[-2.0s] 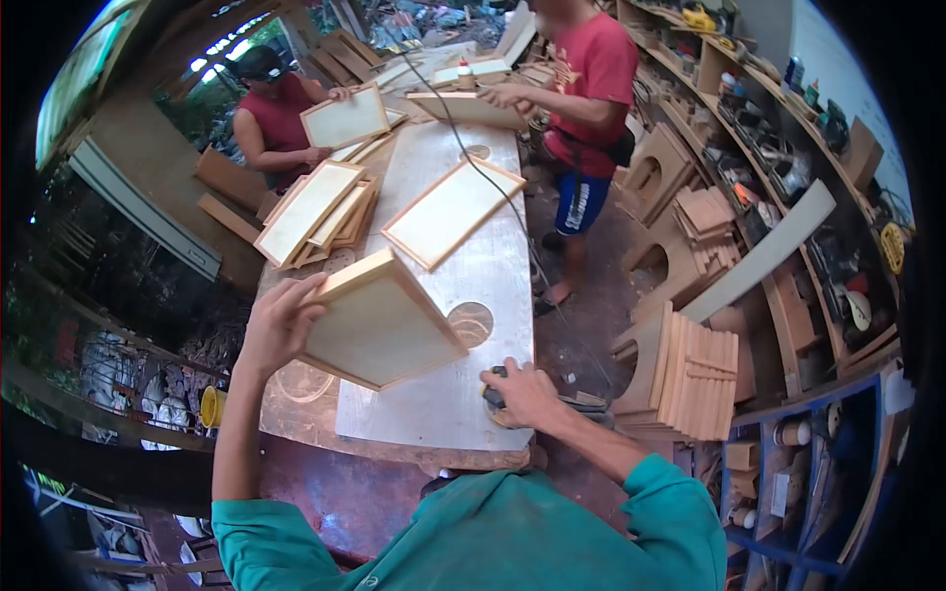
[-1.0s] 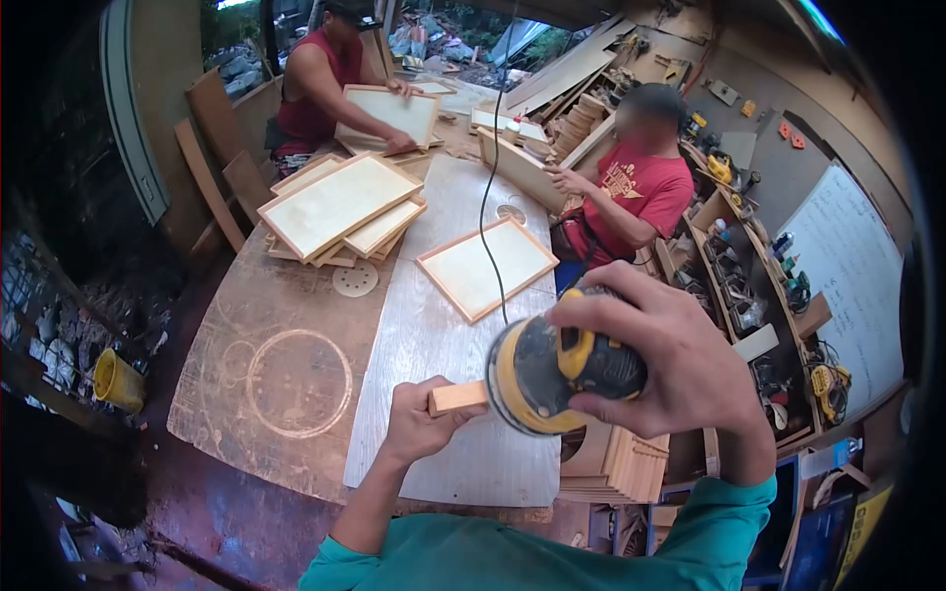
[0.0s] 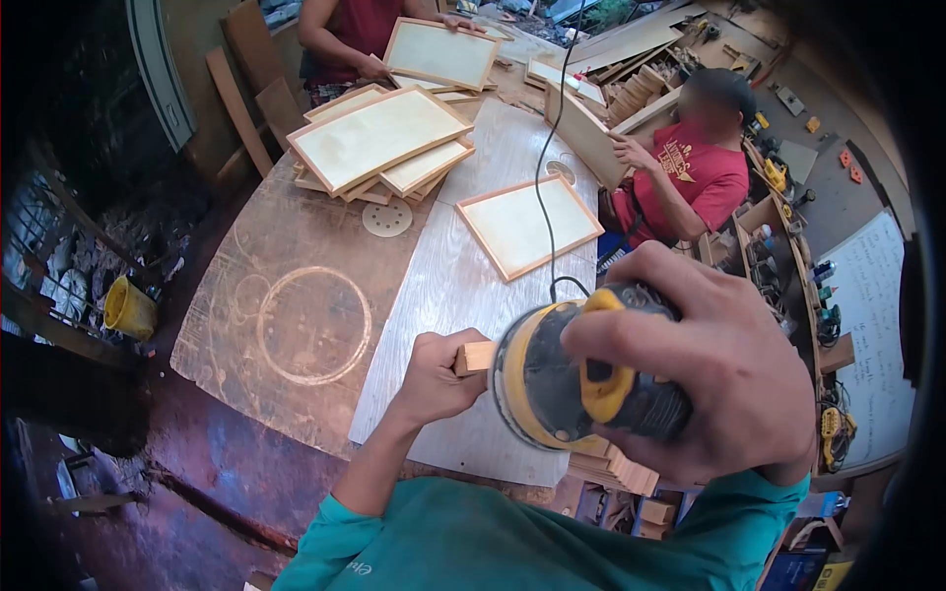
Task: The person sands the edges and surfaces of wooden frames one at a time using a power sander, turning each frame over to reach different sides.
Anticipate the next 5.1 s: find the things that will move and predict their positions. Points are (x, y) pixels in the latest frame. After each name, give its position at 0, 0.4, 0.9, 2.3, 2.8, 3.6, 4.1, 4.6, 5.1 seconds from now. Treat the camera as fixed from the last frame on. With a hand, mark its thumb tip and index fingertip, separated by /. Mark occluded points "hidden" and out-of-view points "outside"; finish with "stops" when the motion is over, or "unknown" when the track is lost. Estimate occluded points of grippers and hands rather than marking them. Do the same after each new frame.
wooden framed panel: (482, 358) (470, 364) hidden (527, 363) (538, 348) (547, 361) (558, 388) (582, 425) (586, 427)
yellow and black power sander: (587, 372) (558, 357) (527, 345) (669, 320) (701, 310) (735, 318) (693, 331) (723, 380) (746, 392)
left hand: (500, 365)/(496, 354) (509, 371)/(505, 351) (512, 368)/(507, 345) (498, 353)/(478, 335) (490, 342)/(466, 322) (460, 376)/(413, 332) (511, 415)/(502, 395) (502, 445)/(495, 428) (513, 460)/(499, 452)
right hand: (639, 419)/(597, 348) (608, 405)/(569, 316) (582, 384)/(550, 280) (702, 336)/(665, 251) (717, 311)/(710, 247) (761, 324)/(753, 249) (713, 336)/(703, 266) (749, 397)/(749, 333) (764, 417)/(770, 336)

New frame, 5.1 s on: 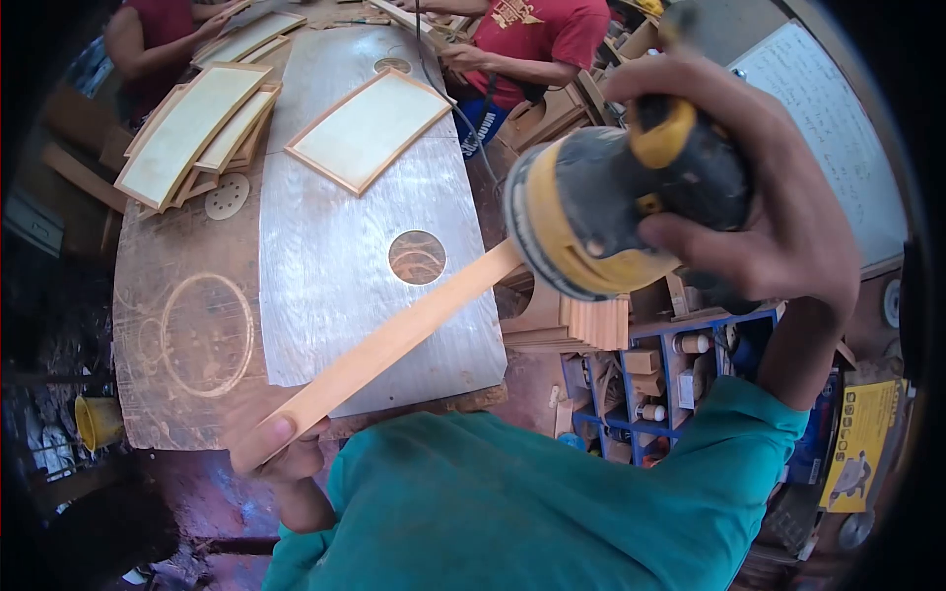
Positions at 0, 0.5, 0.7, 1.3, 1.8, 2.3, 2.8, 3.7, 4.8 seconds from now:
wooden framed panel: (399, 334) (371, 388) (334, 412) (369, 345) (445, 307) (415, 324) (324, 402) (415, 352) (294, 384)
yellow and black power sander: (621, 199) (457, 302) (341, 365) (472, 245) (658, 228) (624, 220) (296, 426) (687, 275) (401, 320)
left hand: (323, 407)/(272, 411) (379, 404)/(339, 405) (374, 399)/(241, 328) (352, 363)/(324, 363) (347, 376)/(304, 361) (355, 379)/(313, 366) (361, 381)/(218, 342) (427, 340)/(408, 227) (339, 363)/(318, 365)
right hand: (679, 233)/(623, 93) (539, 339)/(407, 226) (441, 410)/(256, 345) (548, 251)/(459, 133) (683, 233)/(660, 164) (674, 239)/(628, 124) (406, 448)/(202, 446) (709, 286)/(697, 219) (438, 322)/(388, 289)

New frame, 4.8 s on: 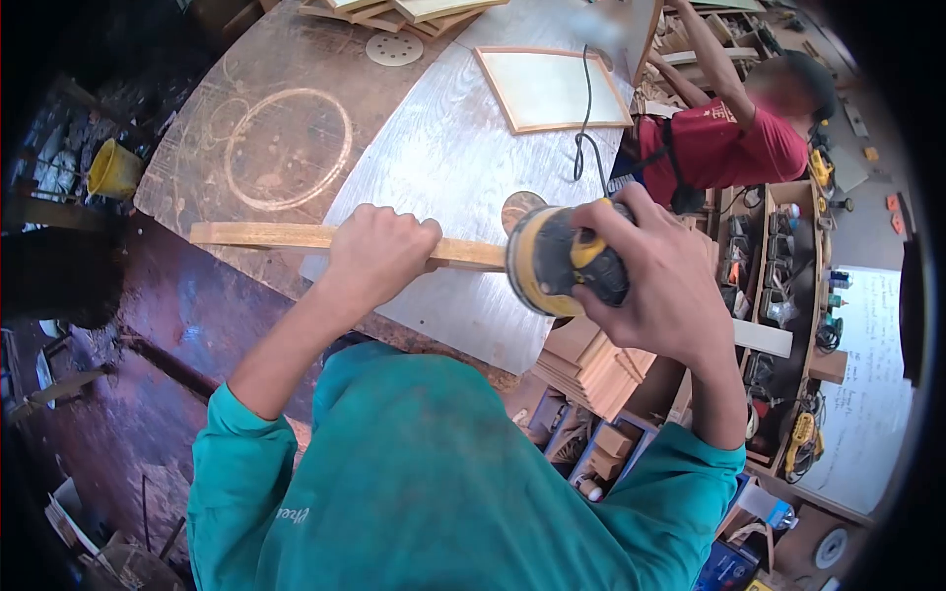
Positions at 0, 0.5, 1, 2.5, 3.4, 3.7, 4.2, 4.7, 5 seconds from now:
wooden framed panel: (370, 244) (376, 241) (424, 242) (330, 222) (283, 220) (287, 213) (296, 214) (353, 201) (382, 207)
yellow and black power sander: (566, 260) (542, 237) (603, 258) (387, 215) (214, 224) (215, 225) (246, 210) (386, 168) (447, 158)
left hand: (429, 257)/(410, 243) (436, 260)/(410, 236) (440, 251)/(410, 231) (252, 227)/(240, 208) (294, 229)/(287, 207) (299, 227)/(295, 218) (304, 221)/(301, 208) (326, 220)/(326, 202) (328, 226)/(334, 215)
right hand: (591, 286)/(586, 226) (572, 262)/(558, 200) (625, 272)/(627, 220) (430, 240)/(371, 167) (240, 220)/(194, 178) (242, 224)/(199, 177) (271, 211)/(227, 160) (419, 175)/(391, 107) (477, 168)/(463, 98)

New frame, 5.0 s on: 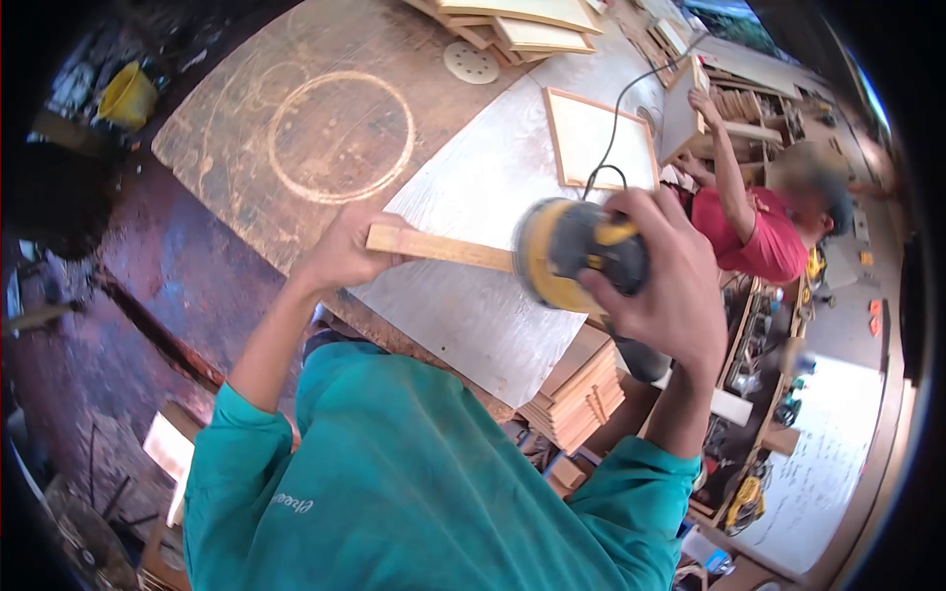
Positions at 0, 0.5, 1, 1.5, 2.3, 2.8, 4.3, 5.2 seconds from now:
wooden framed panel: (470, 254) (446, 254) (514, 262) (526, 264) (674, 284) (654, 308) (576, 252) (524, 242)
yellow and black power sander: (581, 256) (597, 256) (682, 296) (707, 320) (545, 254) (733, 399) (767, 295) (776, 265)
left hand: (406, 255)/(419, 247) (395, 255)/(414, 243) (400, 261)/(413, 252) (404, 271)/(415, 258) (475, 268)/(478, 255) (644, 265)/(652, 227) (584, 248)/(580, 233) (549, 240)/(539, 232)
right hand: (601, 272)/(615, 212) (600, 284)/(608, 222) (693, 296)/(714, 268) (719, 325)/(740, 293) (562, 291)/(565, 227) (737, 410)/(768, 370) (778, 325)/(825, 219) (736, 342)/(803, 191)

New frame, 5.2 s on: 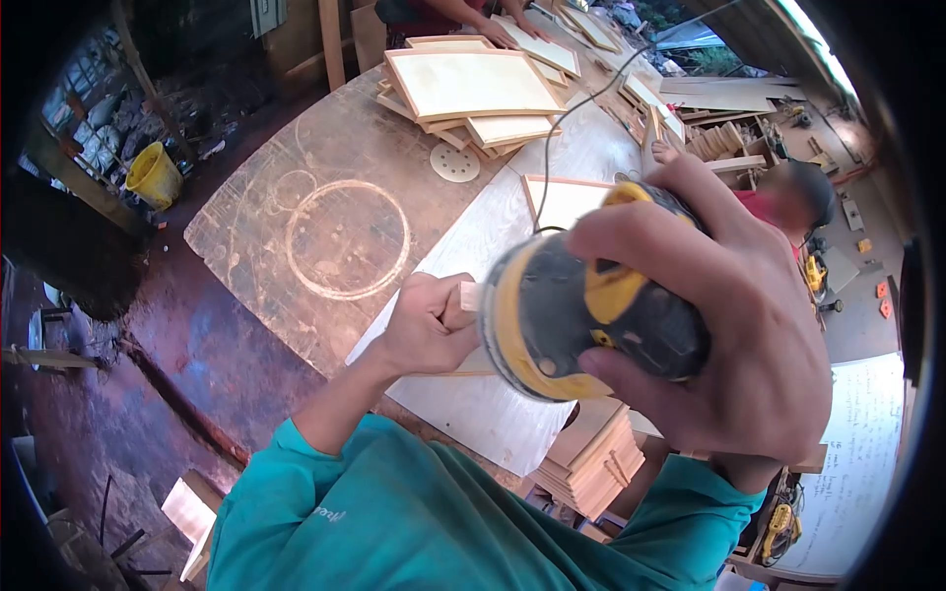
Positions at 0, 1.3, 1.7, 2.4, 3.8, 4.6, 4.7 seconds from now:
wooden framed panel: (473, 325) (559, 395) (569, 381) (560, 398) (559, 394) (509, 368) (498, 362)
yellow and black power sander: (588, 307) (722, 418) (738, 432) (718, 404) (734, 433) (701, 464) (678, 451)
left hand: (493, 321)/(484, 316) (515, 395)/(505, 388) (498, 388)/(482, 372) (517, 406)/(497, 399) (494, 408)/(475, 377) (581, 408)/(584, 393) (566, 399)/(567, 383)
right hand: (583, 371)/(585, 248) (729, 437)/(762, 375) (748, 443)/(766, 390) (728, 417)/(754, 349) (741, 444)/(765, 404) (696, 488)/(726, 439) (677, 467)/(701, 425)

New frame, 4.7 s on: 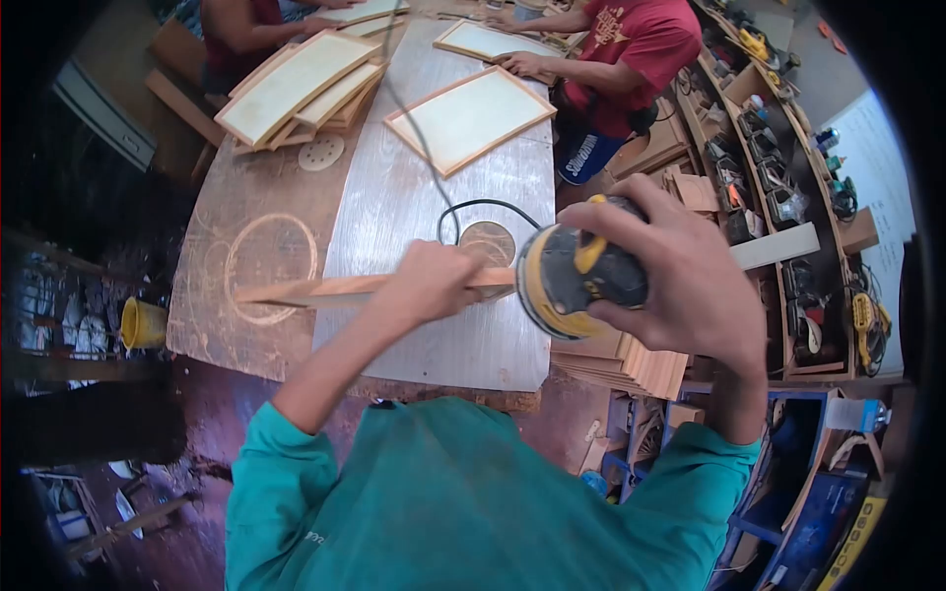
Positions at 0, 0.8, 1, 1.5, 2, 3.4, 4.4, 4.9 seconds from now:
wooden framed panel: (372, 290) (349, 288) (355, 288) (372, 290) (403, 290) (305, 305) (286, 314) (292, 312)
yellow and black power sander: (581, 273) (469, 260) (481, 254) (473, 239) (590, 245) (278, 284) (238, 315) (241, 311)
left hand: (476, 287)/(464, 271) (384, 292)/(362, 283) (384, 292)/(364, 284) (383, 295)/(364, 288) (392, 298)/(366, 291) (283, 311)/(275, 299) (301, 308)/(293, 315) (303, 311)/(289, 323)
right hand: (610, 297)/(579, 218) (506, 281)/(466, 228) (516, 271)/(482, 218) (500, 238)/(470, 189) (611, 250)/(591, 196) (303, 289)/(261, 257) (263, 315)/(218, 295) (263, 314)/(221, 288)

